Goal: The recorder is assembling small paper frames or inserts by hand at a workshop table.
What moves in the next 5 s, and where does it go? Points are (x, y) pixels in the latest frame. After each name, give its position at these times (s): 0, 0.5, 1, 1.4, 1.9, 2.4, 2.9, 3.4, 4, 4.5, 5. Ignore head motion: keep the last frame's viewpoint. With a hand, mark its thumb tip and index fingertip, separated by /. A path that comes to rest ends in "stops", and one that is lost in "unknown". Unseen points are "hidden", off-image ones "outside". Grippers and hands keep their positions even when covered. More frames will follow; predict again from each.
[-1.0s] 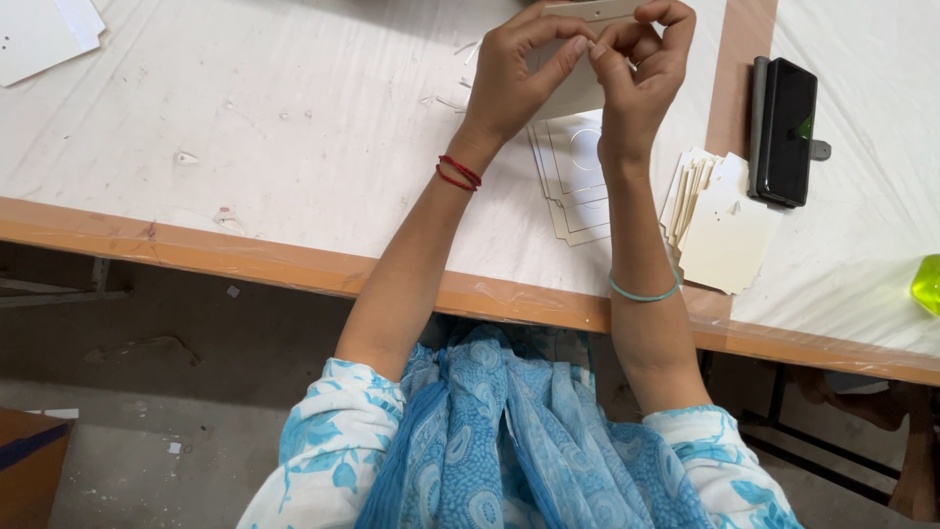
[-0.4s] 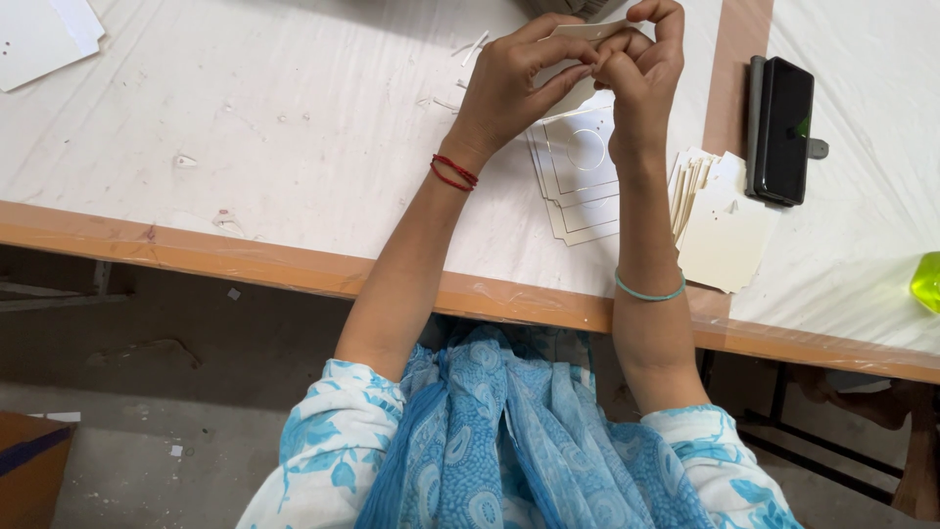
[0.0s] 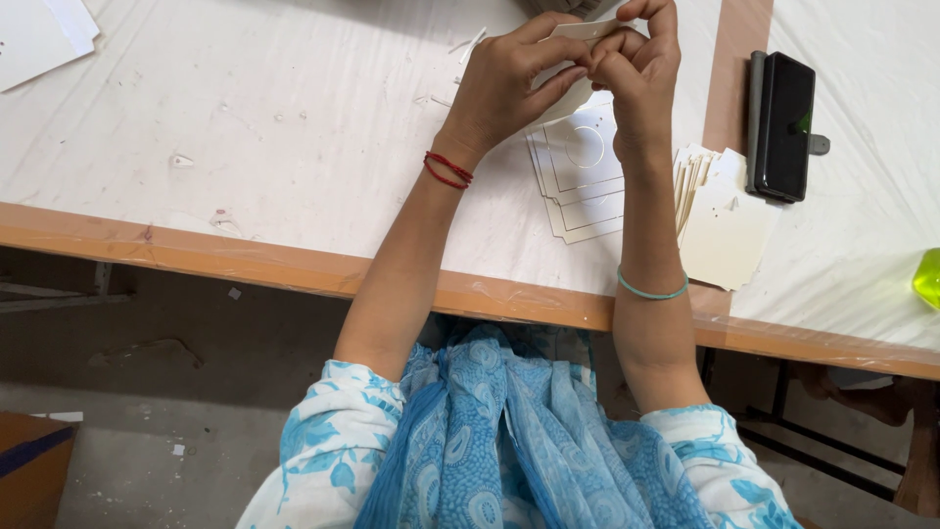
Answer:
cream paper card with punched holes: (566, 71) (564, 60) (569, 61) (576, 55) (588, 63) (587, 63) (585, 55) (583, 53) (565, 69) (570, 53) (572, 69)
short white cord piece: hidden (574, 47) (579, 42) (592, 39) (613, 33) (616, 33) (614, 30) (613, 29) (581, 31) (573, 35) (568, 28)
left hand: (583, 72)/(583, 59) (568, 40)/(567, 30) (571, 43)/(571, 36) (578, 43)/(578, 25) (596, 60)/(600, 8) (595, 61)/(604, 12) (595, 58)/(607, 19) (595, 59)/(607, 21) (569, 32)/(579, 17) (559, 29)/(568, 32) (571, 38)/(575, 22)
right hand: (601, 59)/(623, 15) (567, 50)/(583, 37) (581, 48)/(589, 40) (596, 44)/(615, 46) (612, 42)/(628, 49) (612, 40)/(625, 46) (611, 39)/(625, 44) (608, 39)/(622, 45) (583, 37)/(601, 43) (575, 41)/(590, 33) (581, 38)/(590, 27)

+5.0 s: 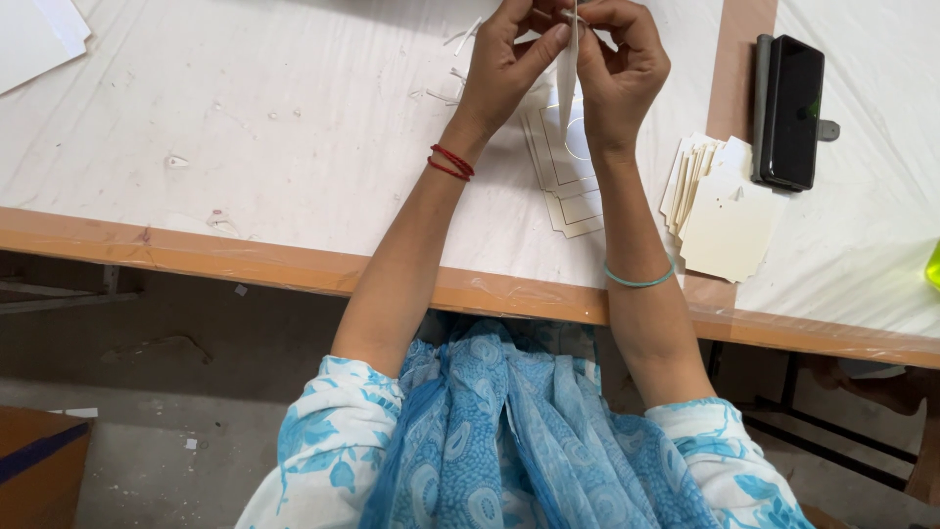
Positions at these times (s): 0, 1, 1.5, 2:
left hand: (566, 26)/(570, 9) (554, 34)/(556, 27) (542, 20)/(551, 17) (550, 29)/outside
right hand: (577, 25)/(585, 14) (566, 27)/(571, 28) (578, 42)/(561, 19) (600, 38)/(589, 7)

